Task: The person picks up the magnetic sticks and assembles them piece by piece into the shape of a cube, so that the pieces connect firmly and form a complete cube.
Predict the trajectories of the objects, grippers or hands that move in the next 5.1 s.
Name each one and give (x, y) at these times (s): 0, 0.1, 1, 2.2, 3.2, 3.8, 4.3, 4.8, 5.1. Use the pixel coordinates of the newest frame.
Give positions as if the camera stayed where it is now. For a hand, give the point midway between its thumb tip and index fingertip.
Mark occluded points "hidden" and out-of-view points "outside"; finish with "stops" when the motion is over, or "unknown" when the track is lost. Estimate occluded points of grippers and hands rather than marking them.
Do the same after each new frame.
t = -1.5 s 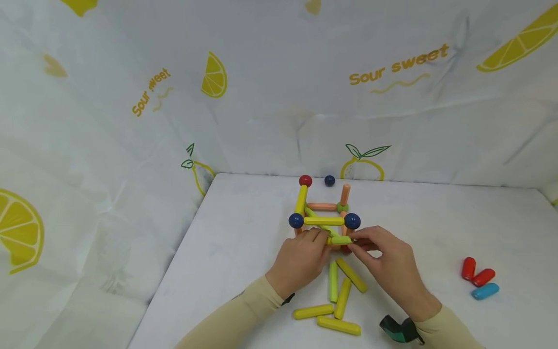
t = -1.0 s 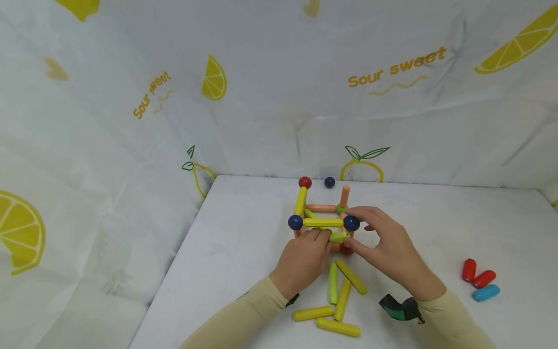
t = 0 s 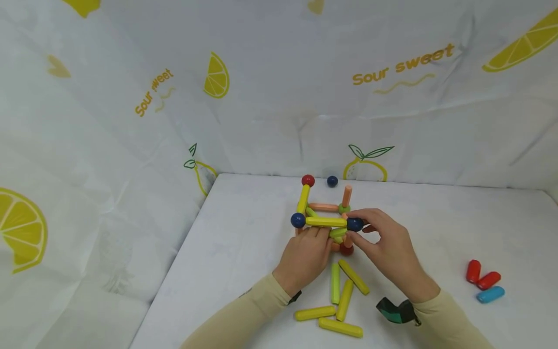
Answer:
short lime green magnetic stick: (339, 233) (339, 232) (338, 231) (324, 230) hidden hidden hidden hidden hidden
dark blue magnetic ball: (332, 181) (332, 181) (332, 181) (332, 181) (332, 181) (354, 187) (376, 213) (372, 227) (366, 224)
long yellow magnetic stick: (315, 313) (315, 313) (315, 313) (315, 313) (315, 313) (315, 309) (328, 275) (338, 231) (336, 226)
left hand: (338, 238) (338, 237) (336, 239) (301, 228) (299, 267) (324, 315) (336, 281) (347, 236) (344, 229)
right hand: (355, 227) (355, 227) (354, 228) (365, 215) (349, 182) (352, 194) (377, 216) (374, 229) (369, 227)

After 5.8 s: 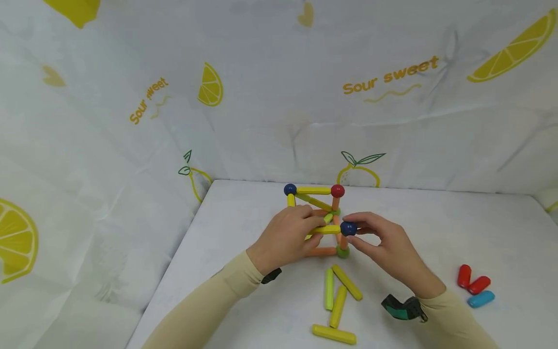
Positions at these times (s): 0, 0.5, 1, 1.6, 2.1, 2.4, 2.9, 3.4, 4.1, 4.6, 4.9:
long lime green magnetic stick: (329, 289) (329, 289) (329, 289) (326, 295) (323, 280) (325, 276) (325, 271) (324, 269) (331, 256) (325, 247) (323, 246)
short red magnetic stick: (464, 275) (464, 275) (464, 275) (462, 275) (421, 266) (385, 268) (355, 267) (350, 263) (349, 255) (339, 245) (335, 242)
left hand: (330, 230) (331, 230) (343, 287) (334, 296) (331, 285) (335, 279) (334, 275) (333, 269) (340, 259) (331, 250) (330, 250)
right hand: (352, 231) (351, 229) (393, 236) (468, 275) (430, 271) (393, 275) (363, 272) (356, 267) (357, 259) (355, 249) (360, 236)

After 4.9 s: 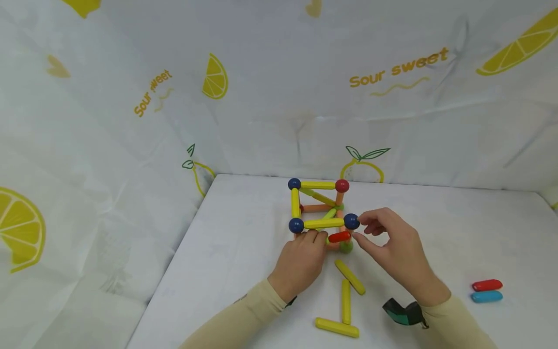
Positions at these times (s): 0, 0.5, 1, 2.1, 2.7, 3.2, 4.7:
magnetic stick cube frame: (322, 216) (322, 216) (322, 216) (322, 217) (331, 209) stops
dark blue magnetic ball: (351, 221) (352, 221) (352, 221) (354, 223) (328, 226) (305, 215) (305, 215)
long yellow magnetic stick: (323, 223) (323, 223) (323, 223) (325, 224) (312, 207) (307, 195) (309, 192)
long lime green magnetic stick: (326, 240) hidden hidden (315, 241) (308, 217) hidden hidden
short red magnetic stick: (339, 237) (337, 232) (337, 232) (336, 232) (317, 223) hidden hidden
long yellow magnetic stick: (337, 328) (337, 328) (337, 328) (337, 328) (337, 328) (337, 328) (333, 292)
left hand: (333, 245) (332, 241) (335, 238) (301, 248) (306, 217) (307, 212) (345, 298)
right hand: (364, 231) (354, 226) (354, 226) (346, 204) (369, 220) (369, 235) (361, 220)

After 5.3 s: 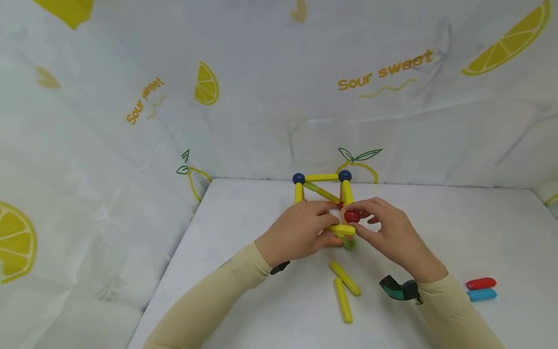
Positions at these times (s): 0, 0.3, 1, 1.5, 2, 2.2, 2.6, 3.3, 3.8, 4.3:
short red magnetic stick: (480, 283) (480, 283) (480, 283) (480, 283) (480, 283) (481, 287) (480, 285) (366, 253) (351, 250) (348, 248)
long yellow magnetic stick: (337, 229) (329, 219) (328, 217) stops
long yellow magnetic stick: (345, 278) (345, 278) (345, 278) (345, 278) (348, 281) (341, 276) (334, 274) (323, 255) (321, 251) (321, 249)
left hand: (345, 233) (336, 219) (338, 216) (349, 264) (352, 277) (346, 275) (338, 273) (332, 254) (332, 250) (328, 250)
right hand: (356, 220) (355, 220) (356, 220) (393, 226) (482, 278) (487, 282) (485, 289) (370, 259) (353, 259) (354, 254)

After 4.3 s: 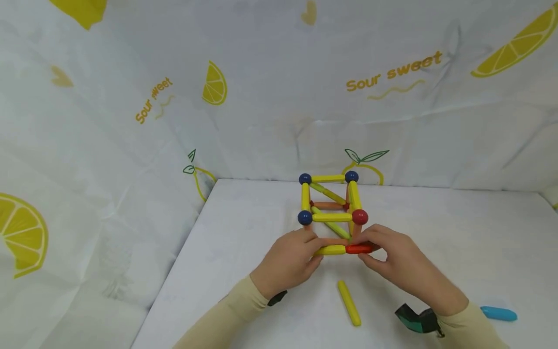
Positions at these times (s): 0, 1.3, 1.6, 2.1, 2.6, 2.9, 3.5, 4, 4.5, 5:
short red magnetic stick: (358, 249) (347, 239) (347, 232) (346, 228) (344, 226) stops
short light blue magnetic stick: (498, 313) (498, 313) (498, 313) (498, 313) (498, 313) (498, 313) (498, 313) (498, 313) (498, 313) (464, 290)
long yellow magnetic stick: (328, 250) hidden hidden hidden hidden hidden hidden hidden hidden (324, 232)
left hand: (336, 251) (345, 244) (346, 241) (345, 239) (344, 236) (343, 235) (342, 234) (341, 232) (339, 237) (349, 281)
right hand: (361, 255) (356, 244) (366, 228) (364, 224) (362, 221) (361, 220) (362, 221) (362, 220) (361, 223) (409, 238)

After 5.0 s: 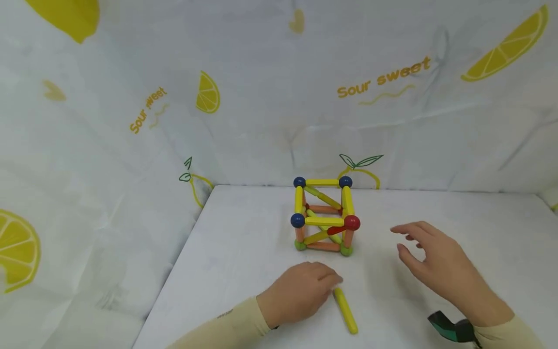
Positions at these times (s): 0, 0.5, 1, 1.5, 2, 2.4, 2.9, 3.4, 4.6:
short light blue magnetic stick: (463, 299) (434, 280) (410, 263) (346, 249) (345, 249) (342, 250) (349, 247) (338, 187) hidden
long yellow magnetic stick: (345, 310) (348, 317) (331, 267) (314, 248) (316, 250) (311, 241) (315, 243) (324, 206) hidden
left hand: (343, 287) (354, 319) (341, 272) (325, 252) (328, 253) (322, 245) (322, 247) (333, 217) unknown

